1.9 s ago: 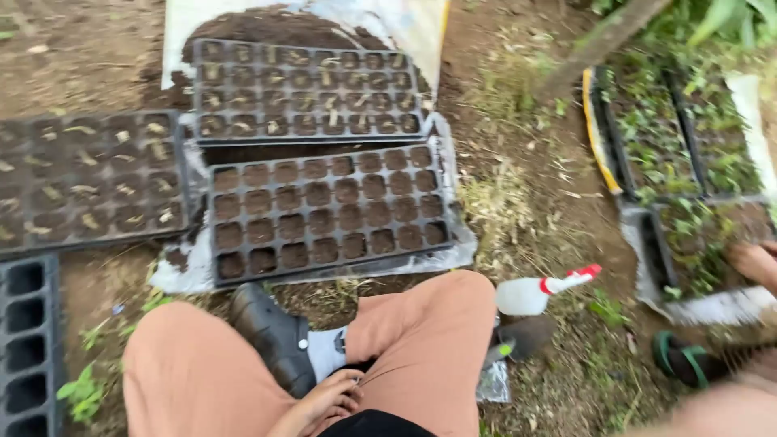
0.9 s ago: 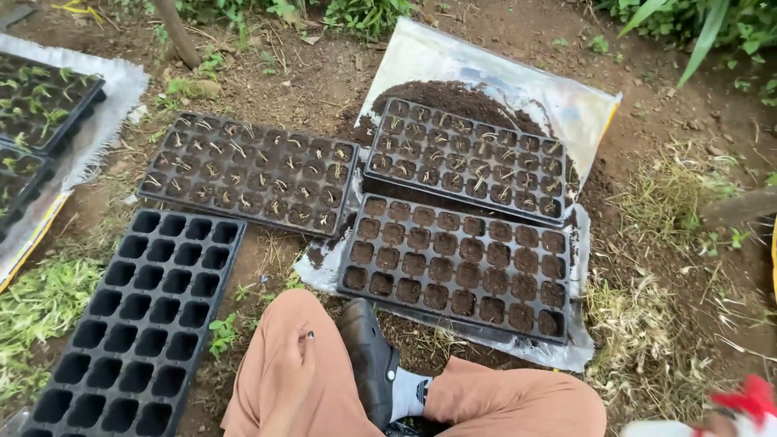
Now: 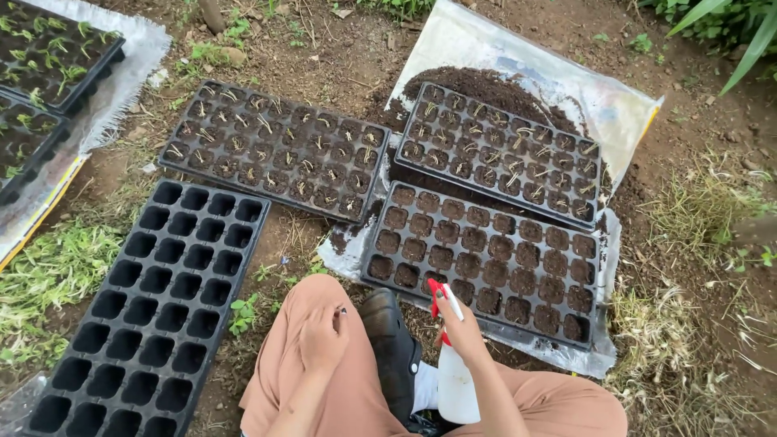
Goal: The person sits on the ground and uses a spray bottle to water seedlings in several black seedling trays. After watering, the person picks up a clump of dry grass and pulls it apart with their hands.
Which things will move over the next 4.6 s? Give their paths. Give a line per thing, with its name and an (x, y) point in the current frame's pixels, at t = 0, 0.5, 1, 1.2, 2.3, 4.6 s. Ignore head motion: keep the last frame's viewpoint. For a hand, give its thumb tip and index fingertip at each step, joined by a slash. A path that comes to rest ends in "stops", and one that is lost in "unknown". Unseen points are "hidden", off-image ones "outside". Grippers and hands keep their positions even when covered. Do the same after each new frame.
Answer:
white spray bottle with red trigger: (454, 368) (465, 387) (436, 340) (429, 334) (442, 348) (458, 342)
right hand: (439, 296)/(433, 301) (450, 314)/(442, 330) (400, 275)/(407, 297) (392, 273)/(402, 294) (417, 278)/(419, 304) (422, 282)/(424, 305)

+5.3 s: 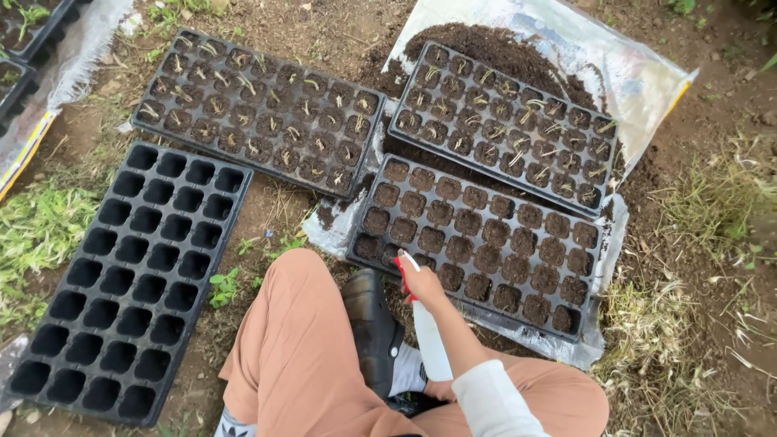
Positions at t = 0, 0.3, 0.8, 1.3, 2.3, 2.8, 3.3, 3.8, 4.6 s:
white spray bottle with red trigger: (427, 330) (431, 328) (439, 353) (439, 350) (438, 352) (450, 363) stops
right hand: (401, 256)/(402, 280) (408, 259)/(407, 285) (432, 270)/(423, 302) (431, 270)/(426, 303) (435, 269)/(428, 303) (467, 282)/(447, 311) (463, 282)/(446, 308) (448, 297)/(462, 298) (472, 309)/(465, 313)

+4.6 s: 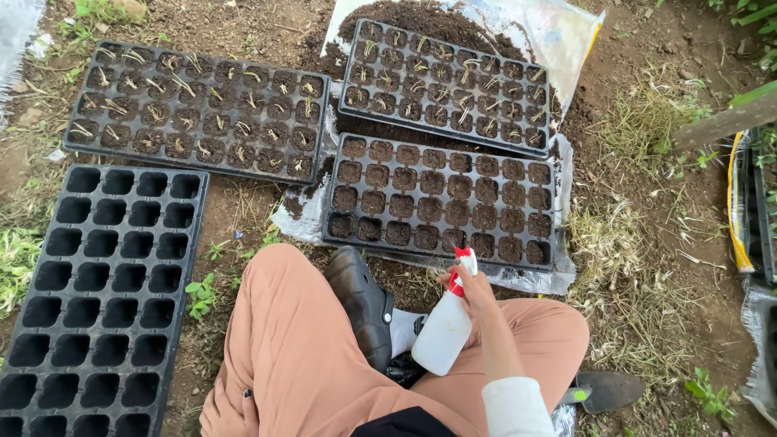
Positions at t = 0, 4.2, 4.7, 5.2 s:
white spray bottle with red trigger: (447, 323) (510, 297) (510, 292) (507, 290)
right hand: (452, 266)/(447, 272) (571, 257)/(536, 254) (565, 241)/(532, 250) (558, 240)/(529, 247)

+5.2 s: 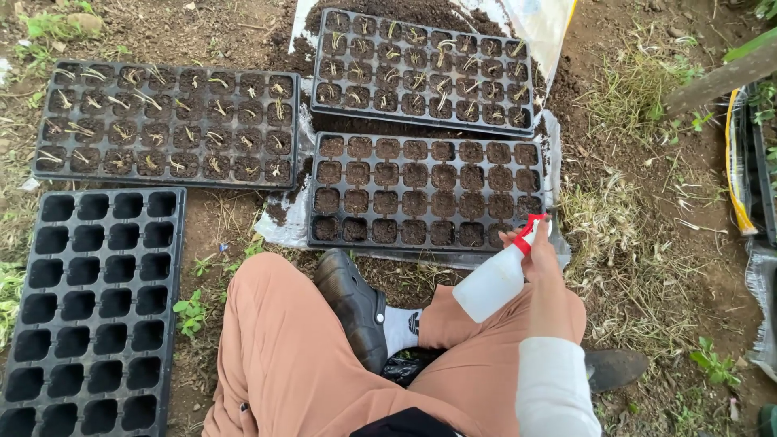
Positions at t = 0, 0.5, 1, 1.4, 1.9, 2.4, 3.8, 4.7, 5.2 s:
white spray bottle with red trigger: (498, 277) (485, 282) (483, 278) (480, 283) (468, 285) (463, 286) (415, 277) (405, 271) (394, 268)
right hand: (545, 221)/(516, 231) (521, 215)/(490, 232) (519, 216)/(493, 229) (506, 217)/(483, 231) (482, 215)/(462, 236) (470, 211)/(448, 238) (395, 210)/(393, 233) (374, 206)/(373, 229) (362, 202)/(363, 231)

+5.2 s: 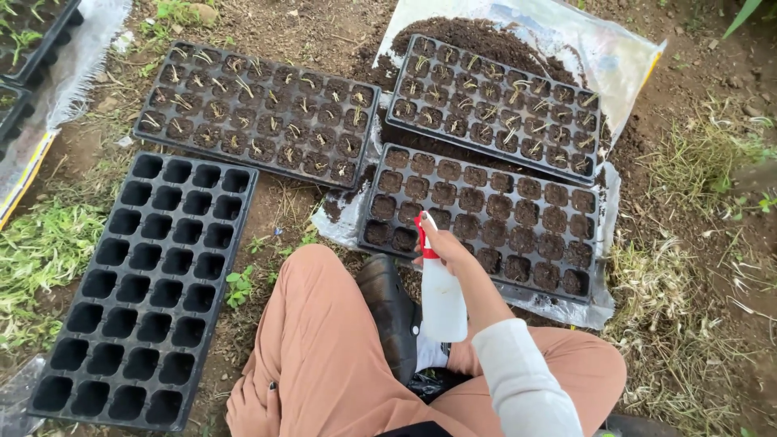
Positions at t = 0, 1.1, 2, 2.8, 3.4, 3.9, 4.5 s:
white spray bottle with red trigger: (441, 289) (431, 272) (426, 261) (436, 267) (450, 272) (454, 270) (473, 276)
right hand: (422, 218)/(416, 246) (411, 202)/(404, 227) (411, 191)/(406, 216) (435, 194)/(426, 218) (460, 197)/(444, 224) (466, 200)/(449, 226) (490, 206)/(471, 230)

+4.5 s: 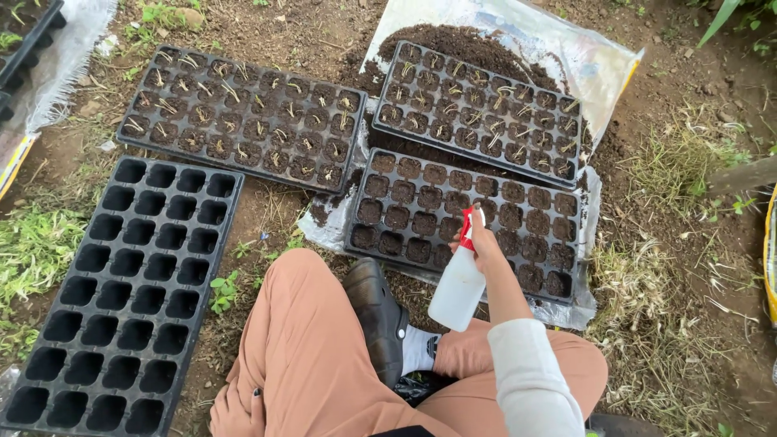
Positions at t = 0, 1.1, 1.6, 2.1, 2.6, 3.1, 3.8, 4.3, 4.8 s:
white spray bottle with red trigger: (459, 279) (478, 288) (474, 282) (468, 279) (474, 282) (490, 278) (496, 284) (502, 283) (508, 276)
left hand: (253, 386)/(236, 382) (247, 358)/(239, 345) (304, 353)/(302, 355) (336, 295)/(340, 305) (339, 294)/(345, 304) (335, 287)/(346, 298) (334, 315)/(351, 351) (351, 373)/(343, 349) (296, 392)/(305, 370)
right hand: (475, 209)/(456, 234) (483, 215)/(466, 239) (474, 209)/(457, 235) (472, 218)/(459, 231) (487, 218)/(466, 241) (521, 221)/(491, 236) (541, 230)/(501, 236) (547, 230)/(512, 235) (558, 224)/(517, 229)

